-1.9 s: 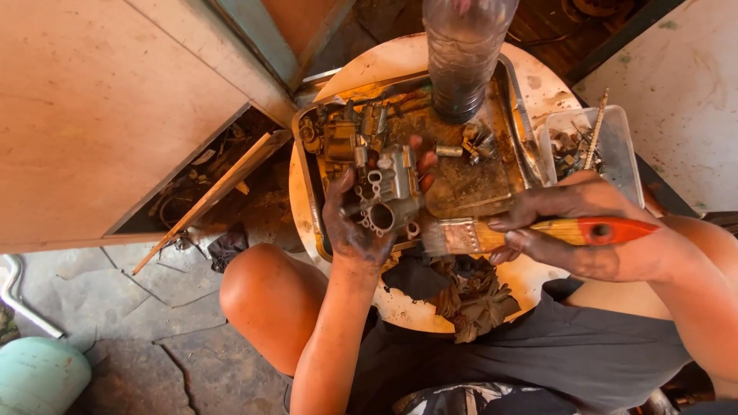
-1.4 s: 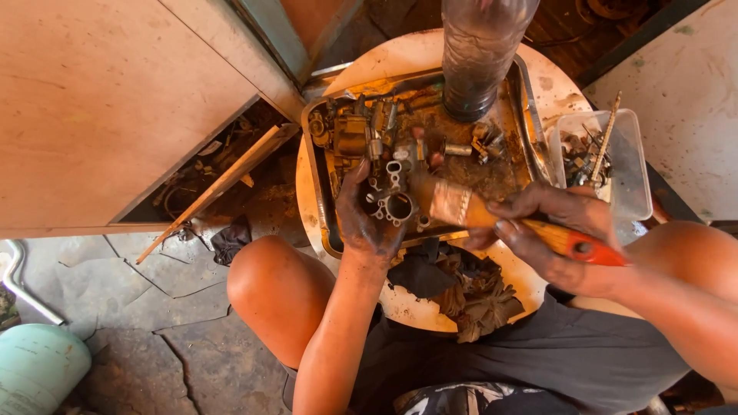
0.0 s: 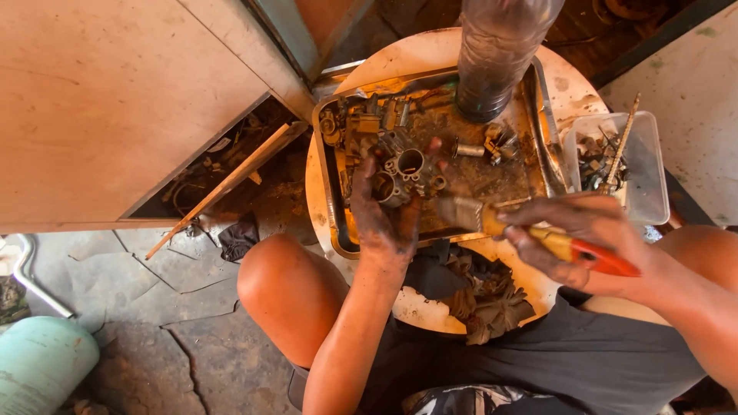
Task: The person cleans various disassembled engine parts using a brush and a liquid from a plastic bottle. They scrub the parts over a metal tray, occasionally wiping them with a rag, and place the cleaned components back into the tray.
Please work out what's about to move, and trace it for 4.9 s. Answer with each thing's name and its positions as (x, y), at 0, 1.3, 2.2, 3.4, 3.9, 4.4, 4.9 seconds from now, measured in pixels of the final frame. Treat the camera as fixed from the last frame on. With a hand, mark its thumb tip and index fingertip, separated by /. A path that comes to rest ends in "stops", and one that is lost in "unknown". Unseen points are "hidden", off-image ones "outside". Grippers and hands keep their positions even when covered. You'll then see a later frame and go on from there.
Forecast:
paintbrush with red-tipped wooden handle: (535, 236) (501, 232) (523, 241) (580, 181) (550, 168) (495, 219) (512, 196)
small metal carburetor body with round bores: (404, 175) (415, 178) (417, 176) (450, 190) (463, 203) (459, 192) (464, 189)
left hand: (368, 153)/(391, 139) (404, 169)/(398, 176) (380, 155)/(422, 143) (454, 182)/(459, 166) (472, 213)/(453, 165) (458, 227)/(431, 194) (454, 213)/(435, 203)
right hand: (513, 248)/(503, 235) (494, 258)/(478, 239) (507, 252)/(501, 228) (557, 183)/(557, 174) (531, 176)/(527, 169) (486, 232)/(482, 220) (495, 199)/(488, 190)

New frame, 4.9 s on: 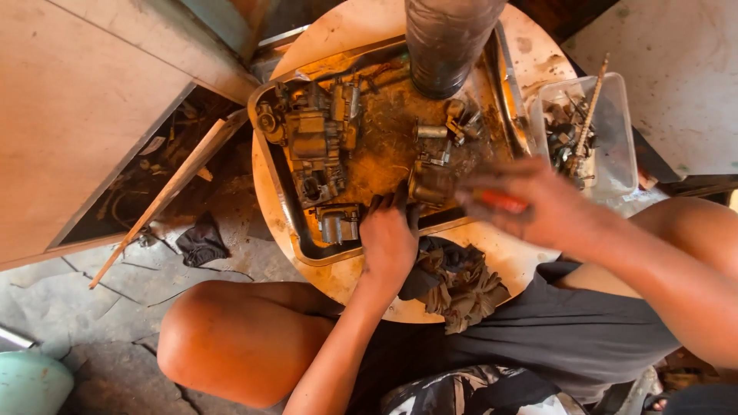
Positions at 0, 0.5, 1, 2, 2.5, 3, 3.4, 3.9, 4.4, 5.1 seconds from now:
paintbrush with red-tipped wooden handle: (479, 196) (489, 182) (489, 202) (507, 169) (493, 169) (499, 151) (503, 149) (518, 141) (533, 135) (549, 134)
small metal carburetor body with round bores: (429, 176) (427, 185) (431, 181) (428, 174) (431, 181) (435, 178) (423, 171) (414, 164) (421, 169) (414, 155)
left hand: (421, 204)/(400, 194) (420, 206)/(398, 190) (398, 206)/(401, 184) (395, 187)/(404, 177) (397, 180)/(418, 157) (453, 196)/(427, 157) (439, 175)/(425, 149) (419, 167)/(411, 124) (392, 122)/(418, 126) (387, 119)/(398, 132)
right hand: (460, 201)/(453, 190) (472, 196)/(460, 182) (468, 209)/(462, 184) (482, 183)/(472, 185) (494, 162)/(486, 159) (483, 157)/(485, 152) (484, 152)/(477, 156) (491, 142)/(484, 145) (529, 121)/(520, 131) (530, 139)/(527, 136)

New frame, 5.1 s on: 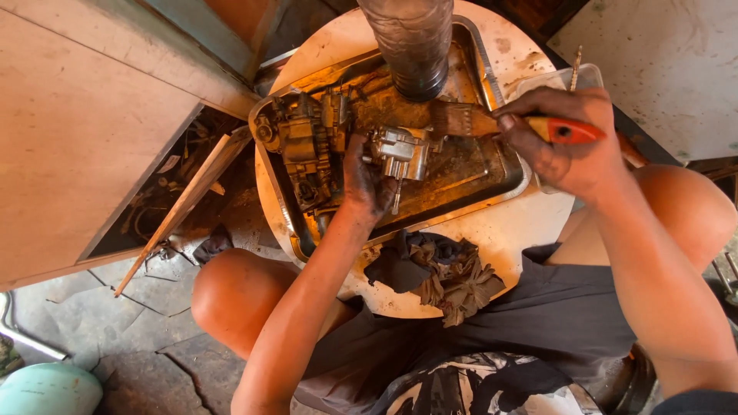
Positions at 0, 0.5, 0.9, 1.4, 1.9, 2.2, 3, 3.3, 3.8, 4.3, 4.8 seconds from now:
paintbrush with red-tipped wooden handle: (513, 123) (471, 173) (470, 160) (466, 208) (500, 154) (528, 155) (533, 178) (536, 183) (524, 186) (513, 179) (508, 174)
small metal carburetor body with round bores: (401, 153) (391, 141) (383, 148) (388, 152) (402, 166) (413, 186) (387, 205) (389, 198) (393, 195) (404, 196) (407, 192)
left hand: (371, 121)/(386, 134) (353, 121)/(378, 129) (354, 122)/(371, 147) (349, 128)/(366, 147) (353, 142)/(374, 140) (387, 147)/(426, 153) (358, 207)/(366, 175) (365, 173)/(385, 151) (388, 177)/(398, 154) (402, 167)/(404, 142) (426, 174)/(404, 141)
right hand: (496, 129)/(494, 127) (459, 179)/(446, 170) (461, 174)/(449, 171) (449, 205)/(442, 204) (500, 146)/(496, 140) (522, 152)/(517, 158) (526, 175)/(516, 171) (523, 169)/(513, 175) (509, 187)/(501, 197) (512, 175)/(500, 175) (495, 182)/(486, 176)

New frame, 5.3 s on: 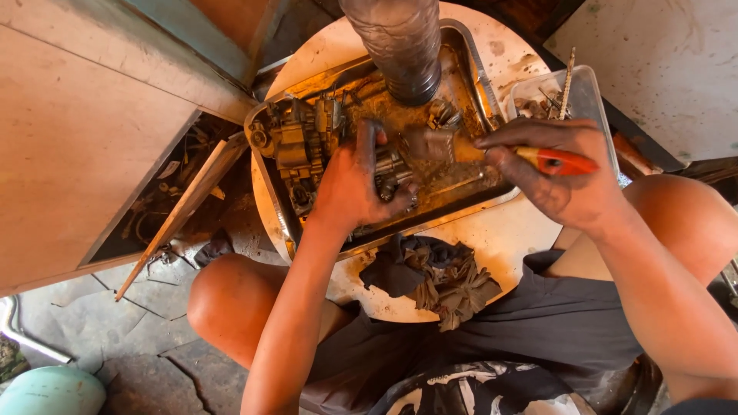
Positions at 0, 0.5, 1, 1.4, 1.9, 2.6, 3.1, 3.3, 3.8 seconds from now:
paintbrush with red-tipped wooden handle: (502, 152) (520, 150) (492, 158) (478, 151) (470, 189) (474, 159) (497, 149) (507, 137) (508, 140)
small metal carburetor body with round bores: (392, 175) (412, 187) (420, 182) (412, 177) (414, 177) (417, 174) (423, 177) stops
left hand: (414, 186)/(385, 140) (425, 193)/(409, 159) (445, 212)/(406, 148) (427, 200)/(405, 155) (414, 211)/(403, 158) (428, 201)/(406, 154) (438, 205)/(404, 146) (442, 204)/(409, 149) (438, 195)/(419, 162)
right hand: (489, 166)/(477, 155) (505, 150)/(501, 145) (478, 156)/(470, 150) (468, 159)/(466, 165) (465, 172)/(461, 179) (464, 167)/(464, 173) (487, 145)/(488, 155) (504, 127)/(497, 135) (501, 129)/(501, 138)

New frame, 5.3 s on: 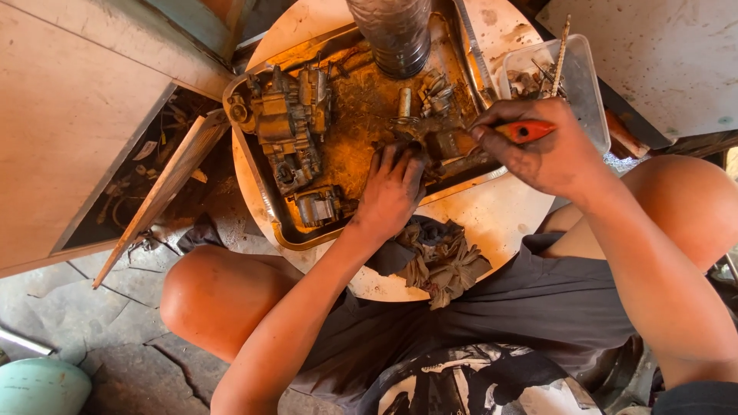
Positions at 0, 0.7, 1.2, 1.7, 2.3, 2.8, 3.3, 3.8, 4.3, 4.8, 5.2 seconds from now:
paintbrush with red-tipped wooden handle: (487, 138) (481, 154) (487, 144) (478, 132) (453, 179) (436, 162) (430, 169) (446, 145) (447, 158) (452, 143) (449, 134)
small metal carburetor body with round bores: (417, 165) (412, 171) (414, 169) (419, 161) (413, 151) (410, 152) (415, 151) stops
left hand: (419, 181)/(419, 164) (417, 189)/(406, 138) (418, 189)/(405, 140) (433, 187)/(402, 134) (394, 190)/(389, 142) (397, 187)/(393, 138) (412, 189)/(402, 139) (405, 188)/(403, 140) (415, 189)/(400, 139) (412, 187)/(399, 136) (419, 187)/(399, 134)
right hand: (479, 134)/(475, 135) (472, 159)/(469, 160) (465, 146)/(461, 154) (465, 136)/(460, 137) (446, 200)/(444, 183) (419, 172)/(423, 157) (413, 177)/(421, 170) (432, 151)/(439, 150) (426, 168)/(428, 159) (433, 156)/(438, 144) (437, 143)/(446, 139)

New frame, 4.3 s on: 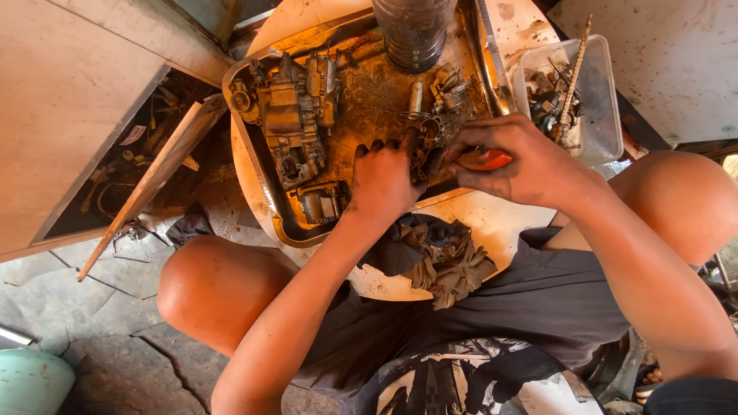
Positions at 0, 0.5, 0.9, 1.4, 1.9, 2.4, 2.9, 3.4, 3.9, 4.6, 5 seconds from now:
paintbrush with red-tipped wooden handle: (467, 161) (473, 146) (467, 135) (460, 167) (489, 158) (497, 119) (489, 127) (462, 145) (478, 148) (428, 169) (426, 159)
small metal carburetor body with round bores: (427, 145) (425, 143) (425, 143) (424, 144) (424, 142) (418, 140) (419, 144) (412, 145) (415, 139) stops
left hand: (422, 188)/(409, 136) (420, 187)/(408, 132) (426, 186)/(408, 130) (423, 188)/(408, 135) (430, 186)/(405, 124) (439, 184)/(394, 177) (427, 185)/(402, 132) (413, 189)/(389, 157) (391, 188)/(379, 169) (418, 181)/(390, 150) (414, 183)/(393, 150)
right hand: (445, 171)/(446, 162) (453, 159)/(457, 146) (453, 144)/(463, 140) (463, 185)/(455, 169) (476, 176)/(473, 152) (479, 99)/(496, 124) (473, 115)/(470, 121) (448, 138)/(437, 126) (473, 159)/(462, 147) (414, 179)/(420, 162) (412, 183)/(420, 168)

